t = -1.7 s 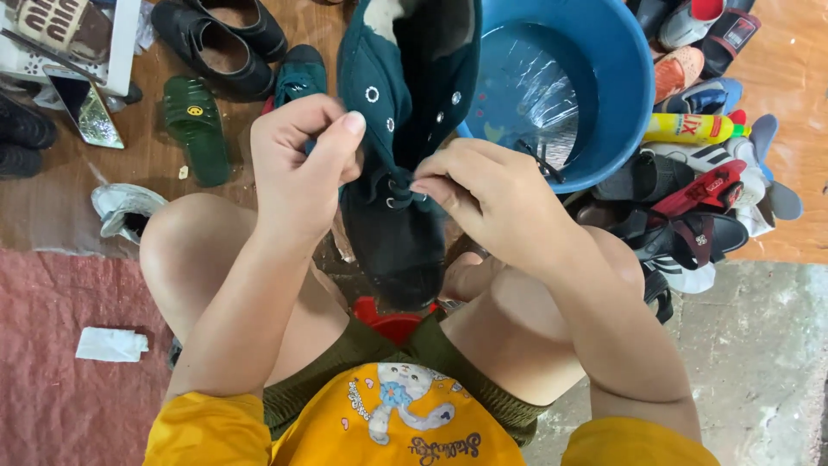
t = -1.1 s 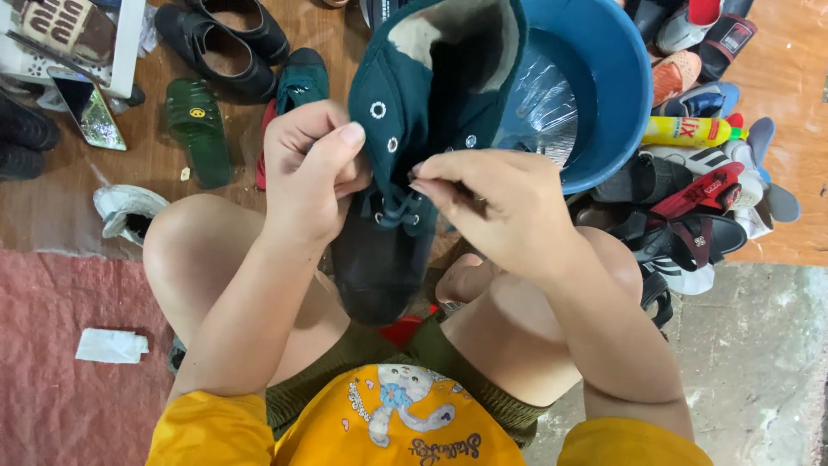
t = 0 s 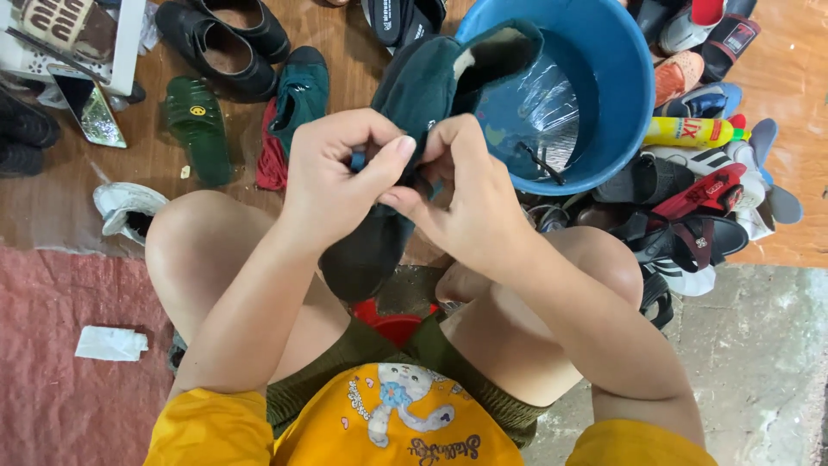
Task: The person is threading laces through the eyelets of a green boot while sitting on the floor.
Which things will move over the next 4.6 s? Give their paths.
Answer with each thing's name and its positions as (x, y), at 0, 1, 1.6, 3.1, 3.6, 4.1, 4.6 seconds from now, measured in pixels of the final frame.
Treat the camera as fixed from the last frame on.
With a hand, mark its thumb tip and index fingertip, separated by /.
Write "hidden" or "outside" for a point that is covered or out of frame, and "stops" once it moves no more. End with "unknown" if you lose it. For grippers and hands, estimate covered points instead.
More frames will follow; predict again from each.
green canvas boot: (408, 149) (406, 155) (451, 164) (468, 144) (455, 151) (414, 176) (389, 186)
teal shoelace: (362, 160) (377, 161) (340, 113) (446, 147) (429, 149) (400, 179) (375, 181)
left hand: (401, 150)/(398, 164) (384, 134)/(377, 134) (133, 27)/(160, 38) (421, 149)/(420, 138) (407, 146)/(410, 154) (383, 161)/(392, 175) (347, 150)/(353, 169)
right hand: (391, 191)/(433, 154) (453, 153)/(516, 40) (488, 145)/(488, 51) (506, 136)/(500, 41) (487, 140)/(476, 41) (465, 138)/(519, 20) (459, 171)/(443, 156)

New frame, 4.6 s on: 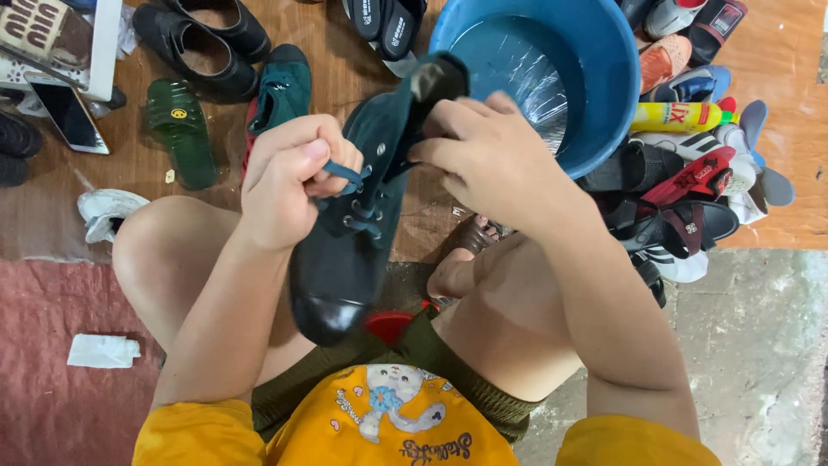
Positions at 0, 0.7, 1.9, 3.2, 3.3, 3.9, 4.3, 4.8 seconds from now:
green canvas boot: (369, 188) (393, 176) (428, 176) (421, 204) (421, 204) (437, 185) (424, 181) (463, 123)
teal shoelace: (352, 184) (353, 151) (410, 177) (428, 191) (424, 195) (417, 209) (426, 203) (345, 186)
left hand: (322, 153)/(329, 172) (295, 122)/(292, 138) (401, 180)/(407, 168) (410, 202)/(432, 188) (409, 205)/(430, 195) (436, 224)/(429, 142) (438, 210)/(417, 203) (129, 305)/(210, 278)
right hand: (441, 169)/(424, 154) (458, 158)/(446, 150) (463, 183)/(450, 170) (464, 187)/(451, 176) (464, 189)/(452, 176) (453, 175)/(448, 168) (456, 169)/(451, 161) (498, 108)/(494, 103)

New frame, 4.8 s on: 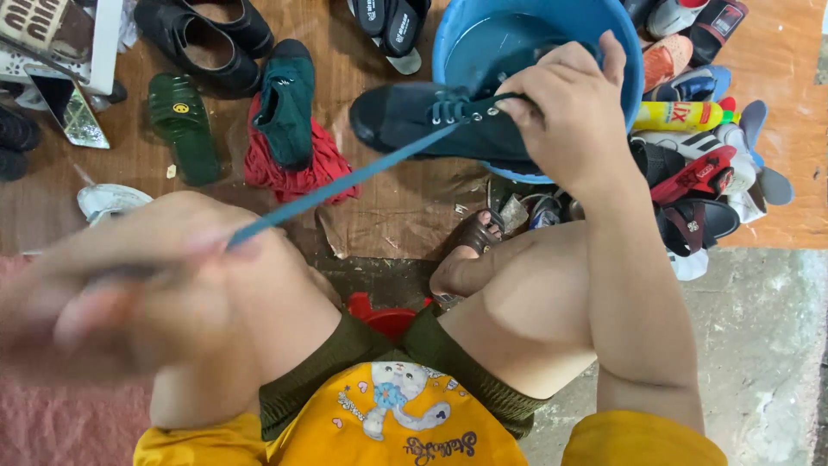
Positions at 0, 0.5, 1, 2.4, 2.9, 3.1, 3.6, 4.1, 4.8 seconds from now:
green canvas boot: (472, 119) (472, 130) (452, 158) (428, 166) (438, 164) (438, 167) (441, 156) (441, 163) (426, 169)
teal shoelace: (356, 177) (424, 193) (440, 168) (410, 175) (322, 140) (320, 110) (392, 158) (416, 161) (296, 156)
left hand: (137, 291)/(217, 266) (302, 252)/(345, 240) (373, 148)/(399, 114) (369, 146)/(366, 135) (175, 128)/(199, 121) (133, 118)/(159, 64) (372, 175)/(378, 110) (408, 169)/(406, 153) (79, 111)/(134, 94)
right hand: (508, 105)/(504, 100) (527, 113)/(525, 104) (504, 148)/(492, 151) (508, 161)/(500, 158) (508, 158)/(499, 154) (506, 162)/(496, 161) (492, 165)/(482, 161) (484, 170)/(475, 169) (491, 174)/(478, 171)

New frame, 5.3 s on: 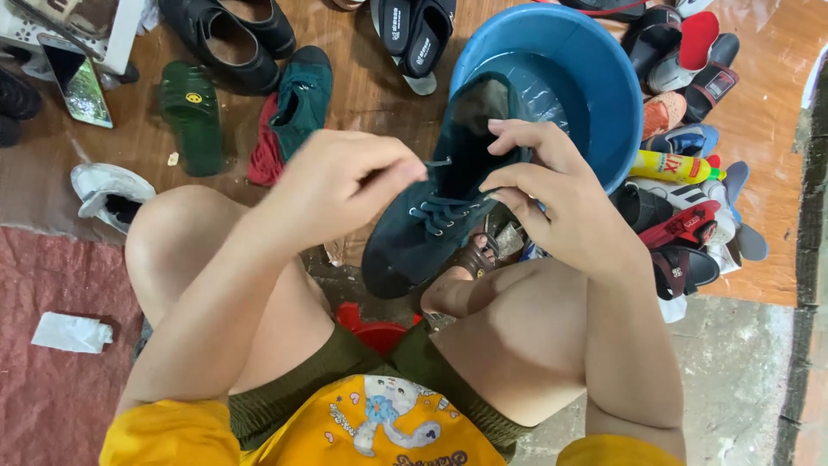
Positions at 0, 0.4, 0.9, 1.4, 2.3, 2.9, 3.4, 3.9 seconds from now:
green canvas boot: (446, 192) (445, 205) (436, 220) (449, 183) (438, 198) (395, 137) (390, 151) (396, 137)
teal shoelace: (440, 194) (441, 185) (446, 214) (446, 187) (432, 216) (541, 121) (451, 133) (424, 137)
left hand: (415, 177)/(418, 178) (443, 189)/(456, 187) (452, 199)/(461, 202) (461, 196)/(454, 193) (428, 182)/(434, 203) (393, 150)/(392, 155) (397, 131)/(398, 143) (398, 112)/(417, 124)
right hand: (500, 197)/(490, 196) (498, 199)/(491, 194) (483, 200)/(470, 192) (475, 183)/(463, 177) (457, 206)/(455, 194) (689, 99)/(704, 90) (614, 112)/(622, 96) (430, 194)/(432, 167)

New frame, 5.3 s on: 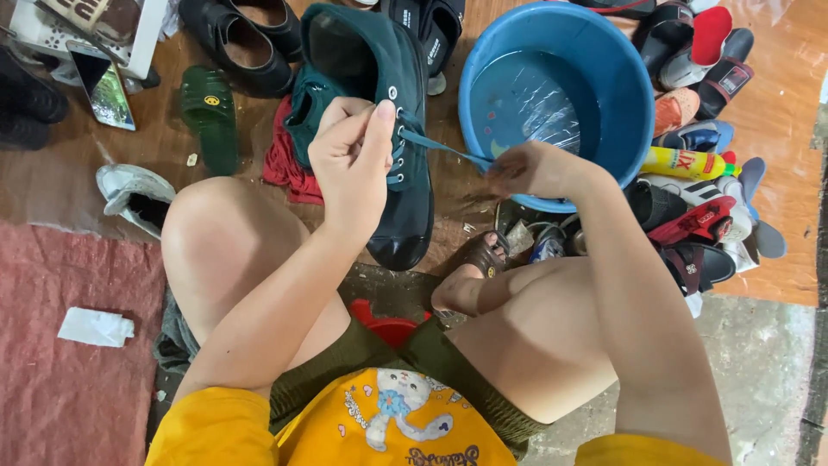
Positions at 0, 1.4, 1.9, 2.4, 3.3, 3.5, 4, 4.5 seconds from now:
green canvas boot: (388, 136) (426, 172) (443, 148) (456, 174) (417, 190) (402, 201) (403, 182) (405, 178)
teal shoelace: (446, 149) (430, 192) (458, 187) (463, 203) (432, 225) (459, 185) (428, 214) (425, 220)
left hand: (390, 103)/(408, 142) (450, 169)/(450, 183) (455, 185)/(452, 143) (411, 179)/(434, 156) (419, 226)/(403, 204) (399, 212)/(389, 206) (409, 194)/(408, 198) (418, 199)/(414, 205)
right hand: (499, 184)/(493, 176) (421, 134)/(446, 132) (486, 120)/(502, 125) (505, 126)/(528, 103) (496, 127)/(502, 96) (527, 114)/(528, 104) (443, 197)/(433, 191) (427, 197)/(420, 198)

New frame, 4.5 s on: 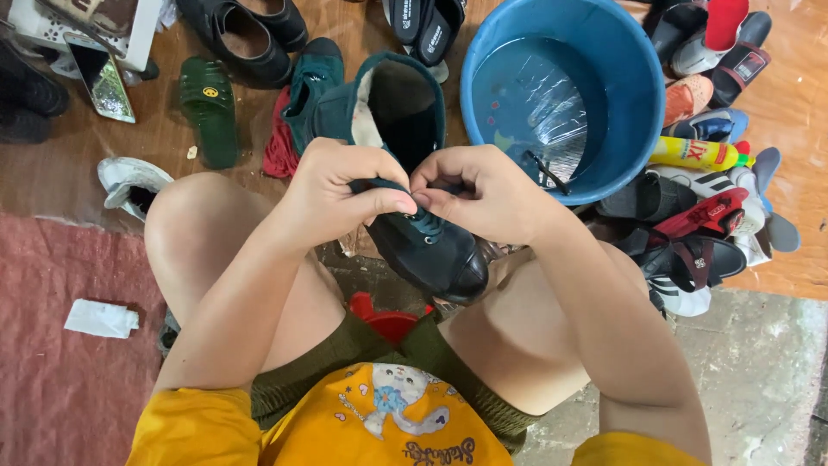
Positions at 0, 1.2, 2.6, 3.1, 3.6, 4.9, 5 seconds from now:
green canvas boot: (401, 175) (406, 211) (473, 124) (461, 147) (436, 171) (411, 144) (420, 153)
teal shoelace: (422, 217) (415, 223) (387, 90) (389, 145) (417, 157) (390, 145) (400, 154)
left hand: (414, 196)/(410, 202) (417, 172)/(427, 122) (224, 52)/outside (478, 186)/(446, 115) (398, 145)/(407, 133) (366, 128)/(377, 111) (380, 132)/(391, 123)
right hand: (424, 194)/(417, 195) (417, 184)/(436, 210) (512, 115)/(509, 111) (468, 141)/(466, 148) (515, 105)/(522, 104) (525, 194)/(486, 140) (470, 182)/(441, 165)

